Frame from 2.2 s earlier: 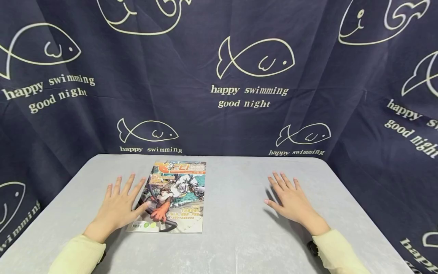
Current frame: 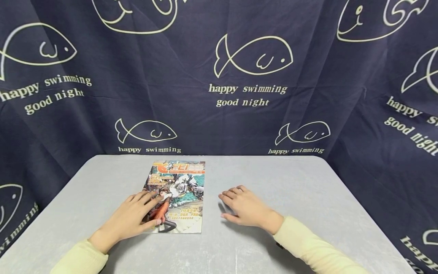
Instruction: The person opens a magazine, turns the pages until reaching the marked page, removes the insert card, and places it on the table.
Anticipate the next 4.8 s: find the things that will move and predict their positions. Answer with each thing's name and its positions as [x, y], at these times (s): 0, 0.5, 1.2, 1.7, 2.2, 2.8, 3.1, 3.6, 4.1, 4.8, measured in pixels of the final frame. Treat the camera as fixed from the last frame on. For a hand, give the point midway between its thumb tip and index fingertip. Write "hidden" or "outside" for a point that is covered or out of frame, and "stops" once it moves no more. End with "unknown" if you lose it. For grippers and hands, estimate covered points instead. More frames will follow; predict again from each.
left hand: [165, 210] [167, 215] [166, 219] [165, 221] stops
right hand: [224, 206] [214, 212] [204, 220] [202, 223] [201, 226] [200, 226] [199, 225] [200, 225] [202, 221] [201, 214]

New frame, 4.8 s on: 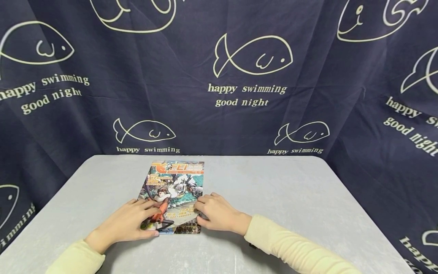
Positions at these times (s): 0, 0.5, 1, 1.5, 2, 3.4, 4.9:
illustrated magazine: [171, 196] [171, 196] [170, 196] [170, 196] [170, 196] [167, 196] [159, 193]
left hand: [164, 224] [162, 223] [159, 220] [156, 213] [154, 209] [140, 196] [136, 200]
right hand: [200, 215] [200, 213] [201, 205] [201, 201] [200, 202] [197, 221] [197, 226]

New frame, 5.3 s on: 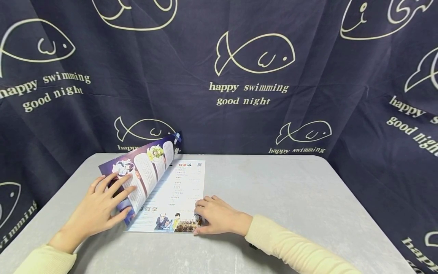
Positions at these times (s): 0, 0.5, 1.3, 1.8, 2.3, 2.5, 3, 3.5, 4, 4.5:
illustrated magazine: [158, 192] [155, 192] [152, 191] [146, 191] [141, 194] stops
left hand: [135, 199] [133, 198] [131, 199] [129, 201] [132, 209] [132, 212] [138, 215] [143, 220] [146, 222] [146, 222]
right hand: [198, 225] [199, 226] [201, 224] [202, 221] [202, 220] [202, 219] [200, 216] [199, 212] [197, 207] [197, 204]

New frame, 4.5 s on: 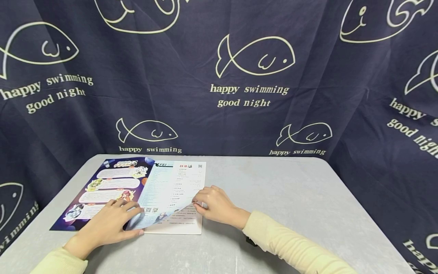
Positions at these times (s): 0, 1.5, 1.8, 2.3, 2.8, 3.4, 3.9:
left hand: [147, 222] [143, 212] [142, 208] [140, 203] [141, 203] [142, 206] [142, 207]
right hand: [197, 205] [201, 201] [200, 207] [198, 217] [198, 221] [198, 225] [198, 227]

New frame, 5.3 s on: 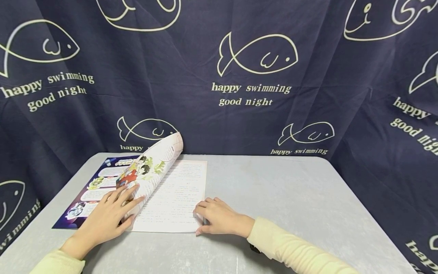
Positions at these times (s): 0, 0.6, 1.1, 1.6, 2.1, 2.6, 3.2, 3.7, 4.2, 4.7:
left hand: [142, 208] [141, 209] [138, 211] [138, 214] [144, 218] [147, 222] [148, 221] [148, 220] [146, 220] [145, 217]
right hand: [199, 226] [202, 226] [202, 223] [202, 222] [201, 218] [200, 214] [198, 210] [198, 208] [199, 206] [199, 200]

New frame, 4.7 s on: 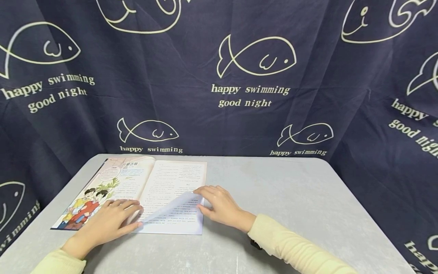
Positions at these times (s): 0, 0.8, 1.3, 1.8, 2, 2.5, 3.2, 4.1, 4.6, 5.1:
left hand: [145, 218] [143, 209] [139, 203] [141, 204] [142, 206] [143, 206] [144, 207] [142, 207] [142, 209] [139, 209]
right hand: [199, 201] [198, 211] [197, 221] [196, 225] [197, 226] stops

